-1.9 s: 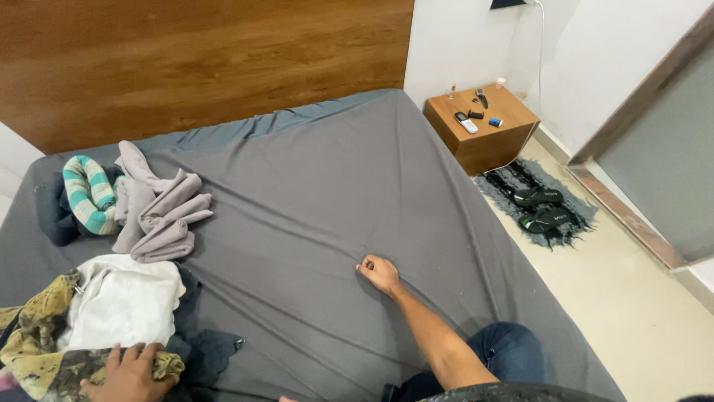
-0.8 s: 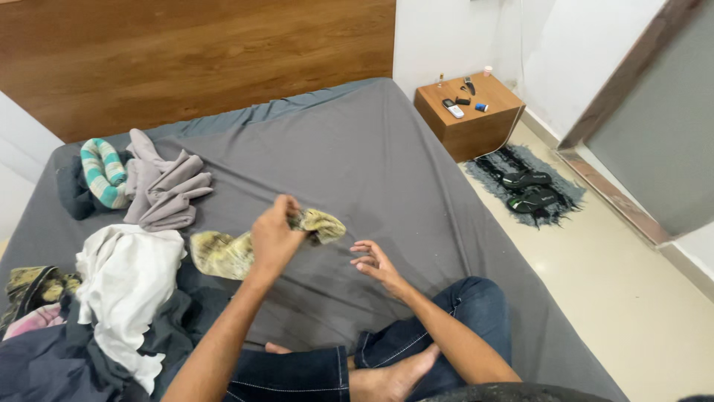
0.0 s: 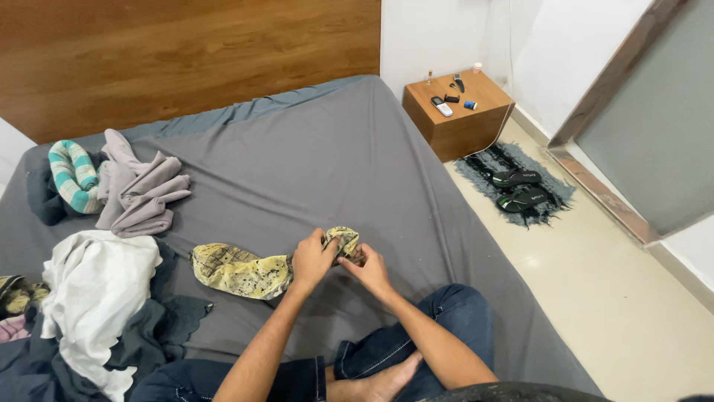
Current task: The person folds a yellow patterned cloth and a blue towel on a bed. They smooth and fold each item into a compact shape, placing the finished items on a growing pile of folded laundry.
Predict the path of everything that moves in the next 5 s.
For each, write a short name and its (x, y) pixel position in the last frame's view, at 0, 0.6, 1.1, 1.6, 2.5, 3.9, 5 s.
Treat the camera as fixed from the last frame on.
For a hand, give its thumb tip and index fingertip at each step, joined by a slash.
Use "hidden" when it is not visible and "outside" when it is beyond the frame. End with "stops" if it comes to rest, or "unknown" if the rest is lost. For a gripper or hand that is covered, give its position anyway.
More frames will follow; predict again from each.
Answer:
yellow patterned cloth: (268, 274) (301, 260) (290, 286) (281, 154) (339, 249) (331, 252) (319, 216)
left hand: (336, 238)/(324, 239) (303, 271)/(313, 252) (274, 271)/(258, 271) (231, 103)/(233, 92) (318, 327)/(323, 315) (298, 237)/(296, 233) (315, 289)/(316, 278)
right hand: (346, 260)/(355, 258) (365, 250)/(369, 251) (336, 281)/(333, 264) (342, 124)/(329, 107) (384, 303)/(371, 297) (337, 199)/(346, 193) (352, 281)/(352, 266)

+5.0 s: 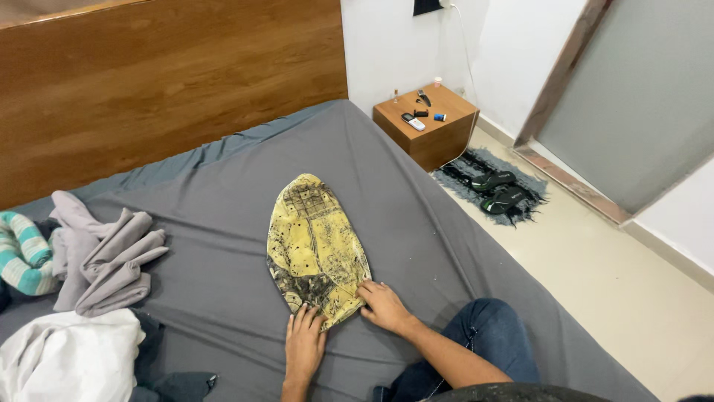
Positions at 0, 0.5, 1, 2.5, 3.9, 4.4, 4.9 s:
left hand: (324, 330)/(323, 316) (317, 323)/(312, 321) (315, 327)/(304, 316) (327, 340)/(315, 310) (305, 304)/(281, 297) (293, 305)/(281, 294) (315, 324)/(304, 296)
right hand: (362, 312)/(358, 296) (361, 298)/(359, 292) (350, 301)/(346, 298) (352, 330)/(342, 300) (346, 290)/(345, 281) (327, 324)/(316, 299) (346, 320)/(333, 293)

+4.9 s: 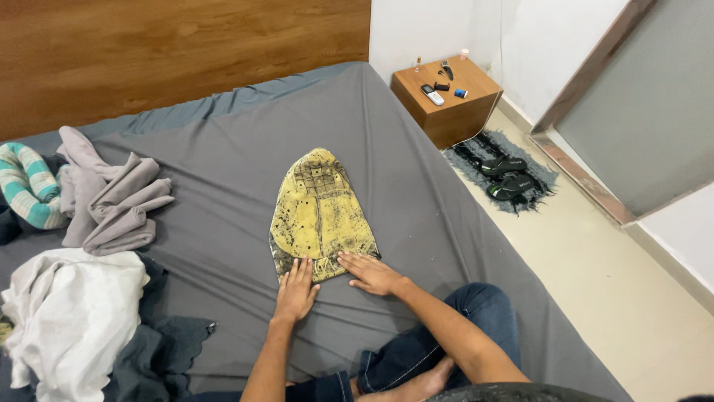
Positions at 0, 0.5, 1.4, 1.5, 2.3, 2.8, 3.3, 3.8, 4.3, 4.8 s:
yellow patterned cloth: (321, 216) (319, 215) (322, 232) (323, 229) (318, 226) (319, 226) (323, 230) (321, 224) stops
left hand: (318, 285)/(309, 258) (314, 283)/(306, 259) (308, 283)/(303, 278) (305, 277)/(299, 276) (310, 289)/(312, 262) (324, 294)/(311, 268) (316, 293)/(303, 265) (301, 282)/(298, 272) (295, 268)/(285, 257) (313, 279)/(315, 245)
right hand: (348, 284)/(338, 258) (356, 269)/(348, 256) (354, 270)/(352, 260) (352, 264)/(354, 256) (350, 258)/(355, 245) (325, 295)/(318, 266) (358, 279)/(352, 256) (365, 259)/(360, 252) (359, 245)/(363, 235) (357, 237)/(361, 234)

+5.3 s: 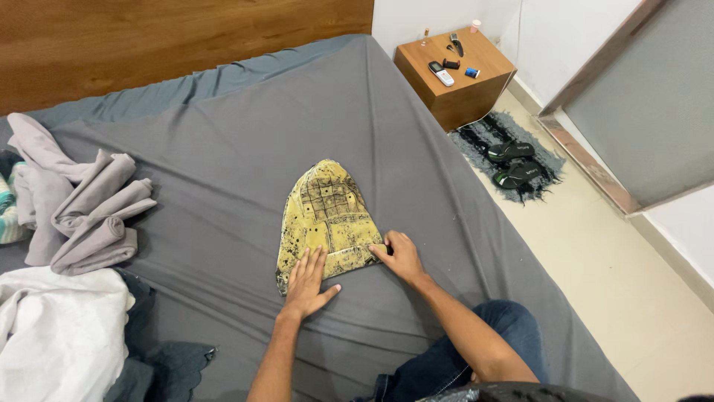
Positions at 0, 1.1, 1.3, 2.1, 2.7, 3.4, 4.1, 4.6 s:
left hand: (339, 288)/(323, 249) (343, 287)/(324, 253) (343, 289)/(324, 255) (351, 285)/(324, 256) stops
right hand: (371, 246)/(388, 243) (383, 247)/(390, 252) (385, 247)/(393, 249) (387, 253)/(388, 239) (388, 244)/(395, 230) (377, 248)/(379, 246) (379, 252)/(380, 250) (374, 252)/(375, 253)

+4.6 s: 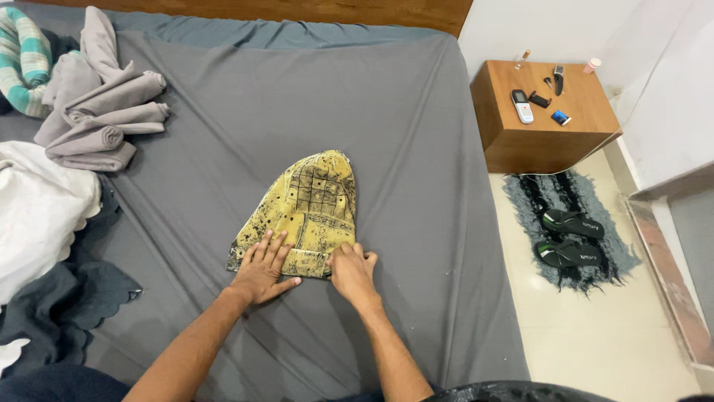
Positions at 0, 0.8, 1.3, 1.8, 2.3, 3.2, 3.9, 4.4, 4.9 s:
yellow patterned cloth: (305, 219) (304, 215) (305, 216) (303, 214) (303, 214) (307, 215) (305, 212) (315, 211) (315, 232)
left hand: (299, 281)/(290, 242) (302, 278)/(293, 240) (300, 278)/(292, 240) (300, 278)/(292, 239) (300, 278)/(293, 239) (299, 276)/(294, 240) (297, 272)/(293, 234) (271, 256)/(281, 236) (260, 258)/(265, 249)
right hand: (331, 261)/(332, 263) (321, 275)/(326, 254) (326, 268)/(330, 263) (344, 258)/(357, 263) (343, 253)/(350, 248) (358, 255)/(363, 254) (327, 274)/(341, 255) (345, 270)/(340, 246) (353, 271)/(353, 262)

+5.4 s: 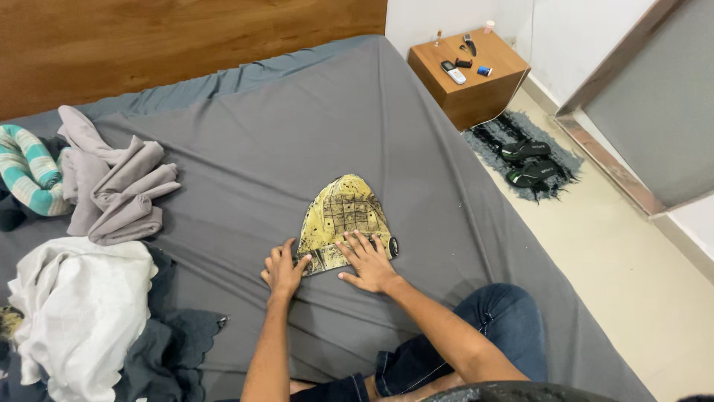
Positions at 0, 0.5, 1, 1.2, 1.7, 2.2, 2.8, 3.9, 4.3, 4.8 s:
left hand: (308, 259)/(291, 242) (338, 271)/(331, 246) (341, 275)/(332, 247) (340, 275)/(330, 247) (341, 276)/(331, 248) (342, 276)/(330, 249) (343, 276)/(330, 249) (347, 277)/(328, 252) stops
right hand: (339, 278)/(337, 243) (340, 275)/(338, 240) (395, 254)/(395, 249) (387, 249)/(390, 244) (384, 247)/(392, 246) (383, 251)/(387, 232) (381, 256)/(379, 240) (373, 253)/(383, 262) (383, 248)/(398, 264) (393, 240)/(409, 257)

